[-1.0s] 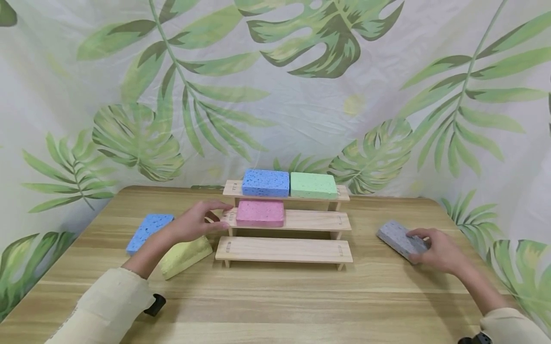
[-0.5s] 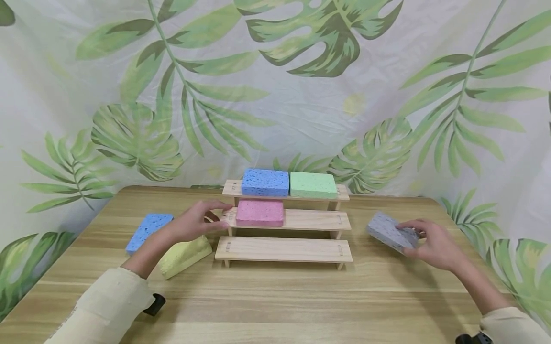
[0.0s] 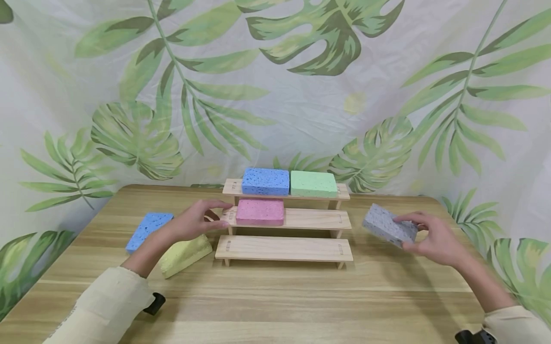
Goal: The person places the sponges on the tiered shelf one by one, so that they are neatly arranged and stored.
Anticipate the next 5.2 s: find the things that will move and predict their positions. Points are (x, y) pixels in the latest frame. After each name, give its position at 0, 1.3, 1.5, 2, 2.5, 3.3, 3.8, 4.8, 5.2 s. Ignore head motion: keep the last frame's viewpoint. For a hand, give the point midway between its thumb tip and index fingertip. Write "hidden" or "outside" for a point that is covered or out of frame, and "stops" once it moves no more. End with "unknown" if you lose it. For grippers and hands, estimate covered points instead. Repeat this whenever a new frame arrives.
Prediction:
gray sponge: (389, 226) (361, 221) (355, 221) (338, 222) (323, 219) (313, 218) (311, 219) (312, 214) (312, 213)
right hand: (386, 233) (359, 228) (355, 227) (340, 227) (326, 223) (314, 223) (316, 224) (315, 217) (315, 215)

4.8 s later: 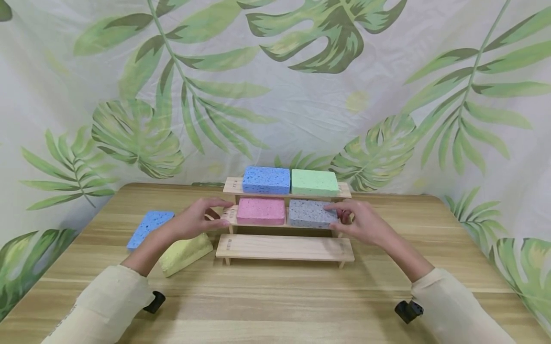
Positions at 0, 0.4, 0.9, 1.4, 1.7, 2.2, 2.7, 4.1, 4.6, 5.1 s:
blue sponge: (150, 229) (150, 229) (150, 229) (150, 229) (150, 229) (150, 229) (150, 229) (154, 230) (164, 218) (183, 213)
left hand: (223, 214) (223, 214) (223, 214) (224, 214) (222, 214) (222, 214) (218, 211) (149, 228) (155, 219) (174, 216)
right hand: (316, 216) (316, 214) (316, 214) (327, 217) (334, 217) (330, 218) stops

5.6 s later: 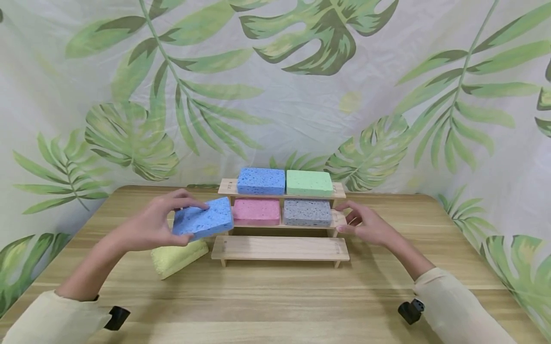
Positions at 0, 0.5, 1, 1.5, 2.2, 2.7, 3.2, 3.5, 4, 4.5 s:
blue sponge: (204, 220) (233, 226) (258, 231) (279, 237) (295, 247) (306, 251) (311, 250) (310, 250) (310, 251) (310, 245)
left hand: (193, 223) (222, 227) (246, 232) (265, 239) (281, 248) (289, 254) (293, 254) (290, 256) (283, 255) (285, 247)

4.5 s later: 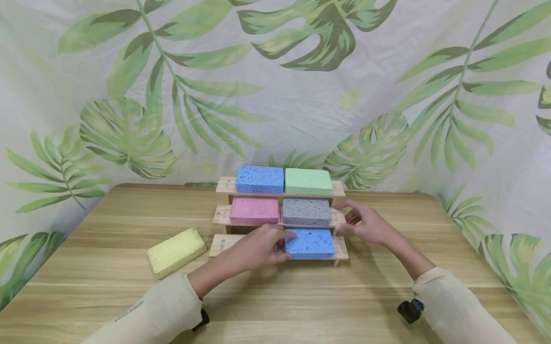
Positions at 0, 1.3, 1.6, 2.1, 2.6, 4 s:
left hand: (283, 246) (274, 244) (252, 244) (204, 234) (176, 242) (167, 244)

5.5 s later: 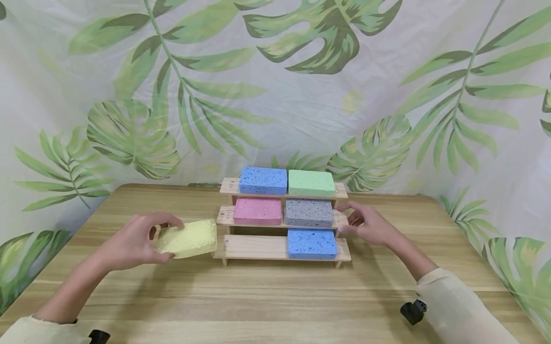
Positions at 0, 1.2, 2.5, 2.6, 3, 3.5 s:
yellow sponge: (187, 239) (233, 249) (259, 245) stops
left hand: (171, 242) (214, 250) (239, 249) (238, 250) (239, 251) (232, 251)

